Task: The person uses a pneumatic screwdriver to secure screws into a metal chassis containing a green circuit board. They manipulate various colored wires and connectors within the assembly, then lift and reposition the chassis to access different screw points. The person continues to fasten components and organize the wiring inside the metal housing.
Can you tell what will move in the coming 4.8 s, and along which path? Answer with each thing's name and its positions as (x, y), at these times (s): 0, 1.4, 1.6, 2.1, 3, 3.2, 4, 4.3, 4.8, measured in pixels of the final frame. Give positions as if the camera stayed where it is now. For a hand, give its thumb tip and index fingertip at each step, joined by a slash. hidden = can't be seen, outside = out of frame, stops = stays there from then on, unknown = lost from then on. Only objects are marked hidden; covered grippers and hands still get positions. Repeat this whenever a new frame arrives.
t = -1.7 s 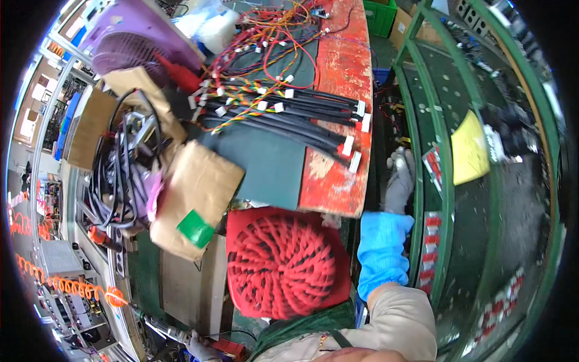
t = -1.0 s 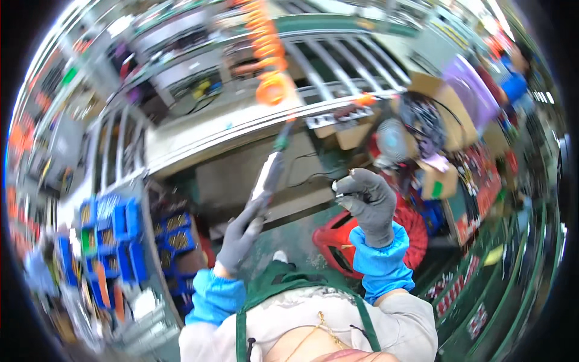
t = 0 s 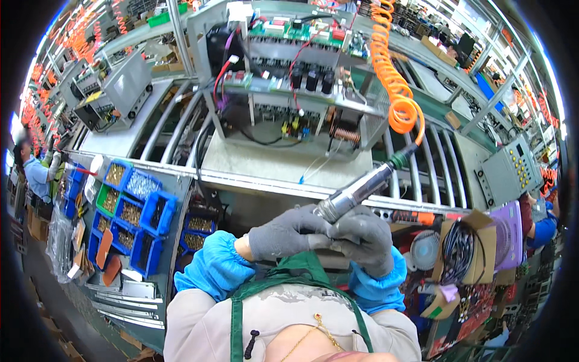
pneumatic screwdriver with orange coiled hose: (355, 192) (328, 56) (315, 19) (317, 22) (306, 18) (308, 17) (281, 27) stops
left hand: (324, 246)/(331, 235) (272, 120)/(276, 123) (244, 88)/(246, 85) (247, 93)/(244, 85) (255, 98)/(254, 87) (254, 101)/(255, 87) (262, 117)/(265, 103) (265, 116)/(266, 101) (264, 115)/(264, 107)
right hand: (334, 245)/(338, 232) (321, 60)/(300, 45) (311, 24)/(318, 16) (324, 11)/(327, 8) (313, 13)/(311, 4) (310, 14)/(315, 2) (267, 35)/(277, 24) (261, 36)/(271, 28) (266, 36)/(276, 28)

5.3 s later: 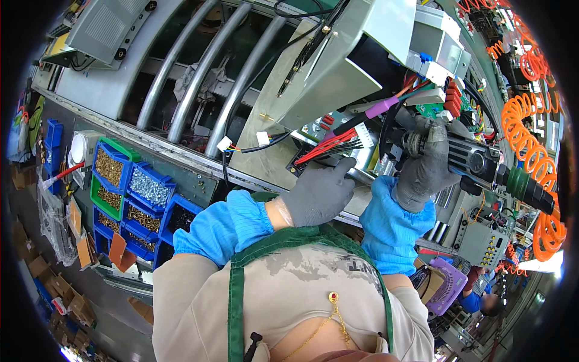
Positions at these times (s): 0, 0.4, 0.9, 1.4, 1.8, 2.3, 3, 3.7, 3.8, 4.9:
pneumatic screwdriver with orange coiled hose: (461, 156) (459, 158) (458, 158) (460, 158) (460, 160) (520, 158) (528, 152) (460, 149) (459, 148) (451, 225)
left hand: (349, 194)/(342, 190) (345, 195)/(341, 192) (345, 194)/(341, 191) (346, 193)/(341, 190) (347, 195)/(341, 190) (512, 200)/(520, 160) (521, 193)/(524, 162) (338, 191)/(346, 179) (330, 191)/(336, 182) (315, 202)/(326, 192)
right hand: (438, 125)/(449, 118) (431, 128)/(451, 123) (428, 127)/(450, 122) (438, 127)/(450, 121) (435, 127)/(449, 122) (416, 127)/(436, 116) (445, 156)/(468, 144) (417, 130)/(438, 116) (421, 130)/(441, 112) (440, 234)/(464, 188)

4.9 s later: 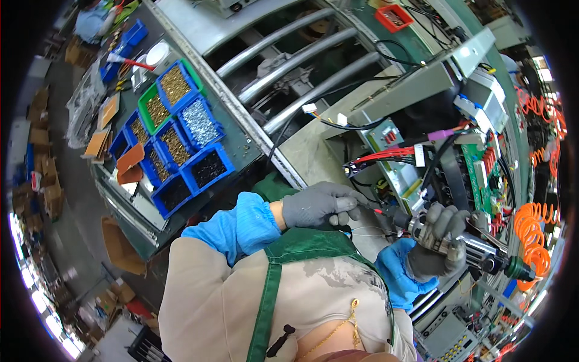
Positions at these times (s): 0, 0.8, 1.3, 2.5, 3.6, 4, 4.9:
pneumatic screwdriver with orange coiled hose: (466, 246) (460, 240) (459, 238) (450, 225) (468, 248) (377, 180) hidden
red and black wire bundle with white connector: (385, 157) (386, 154) (382, 169) (380, 166) (387, 158) (385, 153) (385, 153)
left hand: (349, 200)/(359, 201) (353, 170)/(352, 156) (349, 181)/(343, 174) (352, 183)/(344, 177) (341, 182)/(345, 172) (256, 170)/(255, 164) (206, 282)/(206, 281)
right hand: (455, 251)/(482, 216) (440, 224)/(471, 203) (435, 211)/(468, 195) (422, 196)/(453, 175) (447, 242)/(482, 200) (354, 182)/(373, 161) (203, 201)/(206, 190)

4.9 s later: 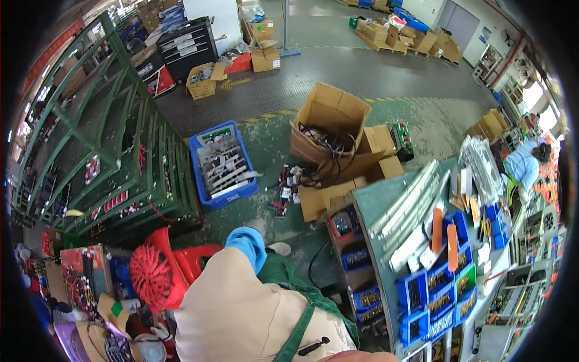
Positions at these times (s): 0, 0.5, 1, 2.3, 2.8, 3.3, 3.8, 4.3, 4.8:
left hand: (266, 221)/(265, 218) (262, 112)/(262, 111) (396, 276)/(397, 279) (421, 263)/(419, 259) outside unknown
right hand: (413, 345)/(415, 345) (412, 359)/(410, 359) outside unknown

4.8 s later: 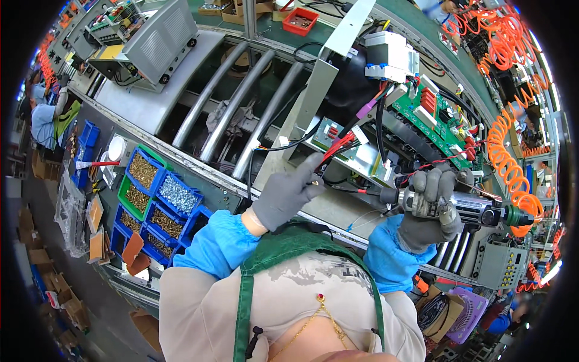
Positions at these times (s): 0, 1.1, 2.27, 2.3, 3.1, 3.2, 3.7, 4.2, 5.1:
pneumatic screwdriver with orange coiled hose: (457, 207) (444, 198) (506, 213) (504, 211) (467, 153) (461, 154) (449, 142) (446, 130) (447, 137)
red and black wire bundle with white connector: (337, 147) (337, 147) (401, 171) (402, 171) (399, 174) (399, 174) (397, 170) (399, 168) (394, 162)
left hand: (319, 190)/(317, 154) (325, 195)/(327, 162) (369, 179)/(372, 168) (368, 178)/(371, 168) (368, 180)/(372, 169) (369, 179)/(373, 169) (372, 178)/(374, 171) (376, 179)/(376, 170) (372, 176)/(376, 164)
right hand: (444, 214)/(469, 168) (425, 201)/(444, 153) (486, 225)/(512, 189) (483, 219)/(509, 184) (443, 147)/(465, 122) (433, 142)/(459, 121) (417, 131)/(442, 112) (423, 120)/(450, 102) (421, 122)/(446, 113)

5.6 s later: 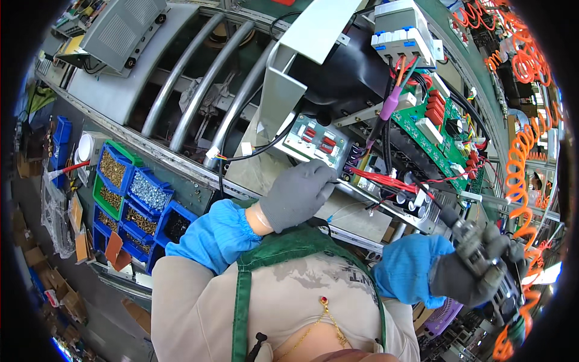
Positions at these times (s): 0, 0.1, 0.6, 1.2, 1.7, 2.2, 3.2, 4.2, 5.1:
pneumatic screwdriver with orange coiled hose: (490, 270) (487, 285) (467, 237) (452, 229) (442, 231) (437, 215) (438, 205) stops
red and black wire bundle with white connector: (385, 181) (385, 181) (383, 193) (388, 145) stops
left hand: (330, 185)/(333, 176) (332, 185)/(336, 174) (354, 174)/(356, 165) (364, 159)/(349, 156) (365, 157)/(349, 154) (361, 158)/(347, 154) (353, 162)/(351, 155) stops
right hand: (495, 273)/(514, 250) (493, 288)/(505, 265) (452, 223)/(485, 198) (429, 212)/(468, 198) (409, 219)/(454, 190) (390, 215)/(424, 167) (382, 202)/(412, 170) (379, 198)/(403, 166) (380, 204)/(406, 169)

